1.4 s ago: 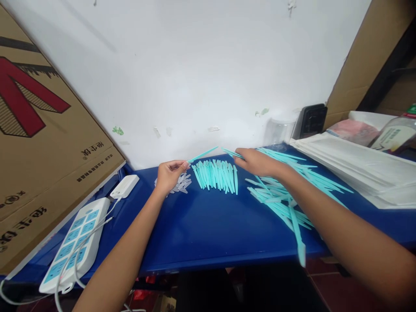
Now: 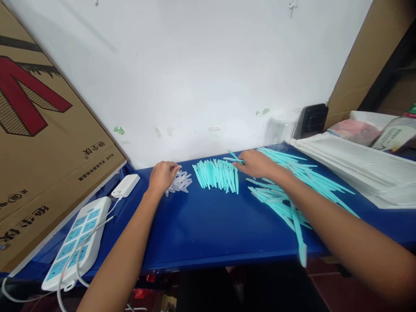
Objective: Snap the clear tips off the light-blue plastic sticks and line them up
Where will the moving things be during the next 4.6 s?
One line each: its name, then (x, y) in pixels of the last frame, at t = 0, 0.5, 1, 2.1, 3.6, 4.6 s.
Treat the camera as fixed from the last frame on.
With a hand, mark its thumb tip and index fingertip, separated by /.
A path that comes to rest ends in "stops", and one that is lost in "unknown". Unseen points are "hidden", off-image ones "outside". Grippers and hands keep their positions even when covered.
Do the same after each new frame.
small bunch of light-blue sticks: (234, 159) (231, 169) (230, 162) (219, 173) (209, 161) (215, 171)
left hand: (180, 166)/(180, 168) (181, 168)/(181, 169) (181, 168)/(179, 169) (213, 177)/(213, 174) (194, 163)/(191, 174) (204, 170)/(201, 179)
right hand: (233, 165)/(246, 169) (229, 175)/(243, 175) (230, 168)/(235, 169) (221, 184)/(215, 166) (235, 152)/(234, 149) (220, 175)/(232, 181)

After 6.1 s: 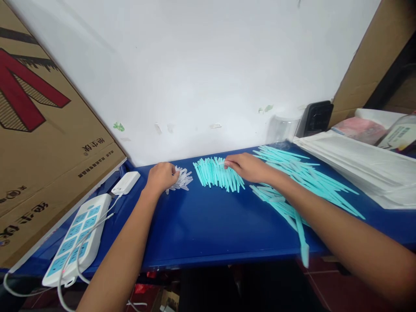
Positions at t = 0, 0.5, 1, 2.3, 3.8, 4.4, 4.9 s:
small bunch of light-blue sticks: (229, 163) (218, 176) (236, 153) hidden hidden hidden hidden
light-blue stick with clear tip: (302, 236) (302, 236) (302, 236) (302, 236) hidden (278, 256) (210, 156)
left hand: (178, 172)/(174, 175) (214, 176)/(212, 181) (183, 170)/(179, 174) (193, 173)/(189, 175) outside (271, 278)/(281, 281) (215, 164)/(210, 166)
right hand: (226, 162)/(227, 171) (216, 176)/(227, 181) (232, 154)/(237, 165) (263, 196)/(266, 182) (258, 178)/(266, 176) (256, 173)/(264, 173) (244, 149)/(248, 152)

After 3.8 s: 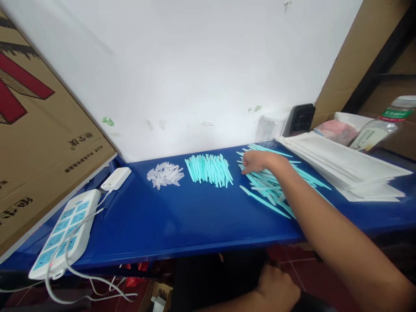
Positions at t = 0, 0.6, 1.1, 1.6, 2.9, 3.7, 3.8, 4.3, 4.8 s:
light-blue stick with clear tip: hidden (255, 242) (200, 153) (195, 158) (182, 152) stops
pair of light-blue sticks: hidden hidden (235, 147) (210, 163) (225, 154) (205, 149) stops
left hand: (289, 295)/(286, 296) (246, 261)/(255, 263) (204, 162)/(200, 163) (205, 157)/(203, 167) (190, 150)/(195, 163) (189, 149)/(196, 163) (188, 149)/(195, 162) (188, 148)/(194, 162) (190, 149)/(189, 163)
right hand: (245, 175)/(252, 174) (244, 171)/(250, 170) (233, 147)/(237, 151) (210, 164)/(211, 168) (232, 125)/(230, 138) (221, 142)/(217, 144) (221, 141)/(217, 144) (220, 142)/(217, 146) (218, 148)/(216, 151)

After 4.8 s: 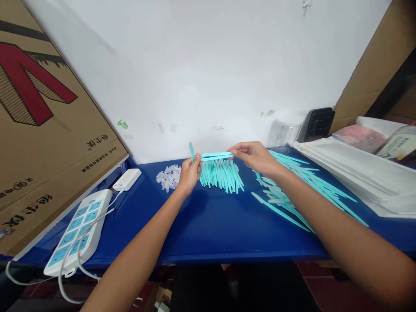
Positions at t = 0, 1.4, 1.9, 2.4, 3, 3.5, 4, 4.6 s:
light-blue stick with clear tip: (192, 154) (165, 143) (184, 162) (184, 161) (217, 170) (218, 167) hidden hidden
pair of light-blue sticks: (216, 156) (236, 169) hidden hidden hidden hidden hidden hidden
left hand: (202, 152)/(199, 166) (175, 144)/(170, 159) (184, 165)/(178, 170) (190, 160)/(183, 167) (222, 166)/(223, 183) (218, 163)/(213, 171) (184, 153)/(181, 160) (207, 163)/(202, 166)
right hand: (230, 151)/(228, 154) (229, 171)/(242, 175) (230, 169)/(238, 176) (233, 161)/(233, 160) (220, 163)/(222, 170) (221, 172)/(226, 177) (231, 166)/(238, 172) (236, 173)/(227, 157)

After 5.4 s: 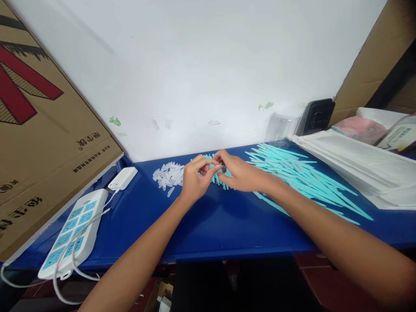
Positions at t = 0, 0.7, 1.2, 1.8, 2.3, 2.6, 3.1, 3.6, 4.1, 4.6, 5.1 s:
left hand: (220, 165)/(219, 167) (198, 152)/(196, 154) (184, 160)/(184, 163) (193, 167)/(193, 169) (188, 173)/(191, 173) (187, 172)/(191, 170) (190, 167)/(193, 167) (192, 166)/(194, 167) (191, 165)/(194, 164) stops
right hand: (219, 174)/(216, 167) (227, 156)/(230, 165) (228, 159)/(230, 162) (237, 166)/(243, 174) (256, 164)/(261, 159) (260, 172)/(261, 163) (261, 168)/(262, 163) (259, 163)/(265, 165) (253, 148)/(255, 151) (251, 165)/(257, 162) (253, 156)/(260, 158)

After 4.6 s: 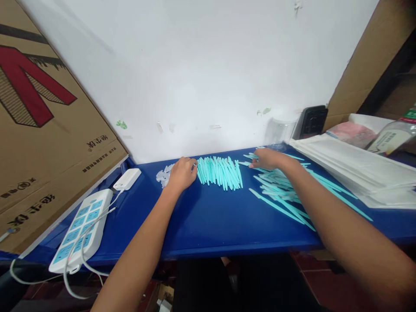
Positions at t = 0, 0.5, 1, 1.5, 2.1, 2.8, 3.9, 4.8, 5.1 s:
handful of light-blue sticks: (250, 162) (252, 156) (239, 148) (222, 164) stops
left hand: (196, 166)/(198, 165) (196, 166)/(198, 165) (209, 161)/(210, 160) (219, 167)/(218, 170) (213, 162)/(210, 161) (212, 161)/(210, 162) (209, 158)/(207, 160) (211, 161)/(209, 162) (212, 161)/(210, 162)
right hand: (251, 167)/(256, 165) (252, 159)/(259, 160) (237, 150)/(243, 152) (219, 170)/(228, 173) (225, 166)/(232, 171) (222, 164)/(237, 168) (224, 161)/(238, 169) (223, 173)/(232, 175) (224, 174)/(235, 174)

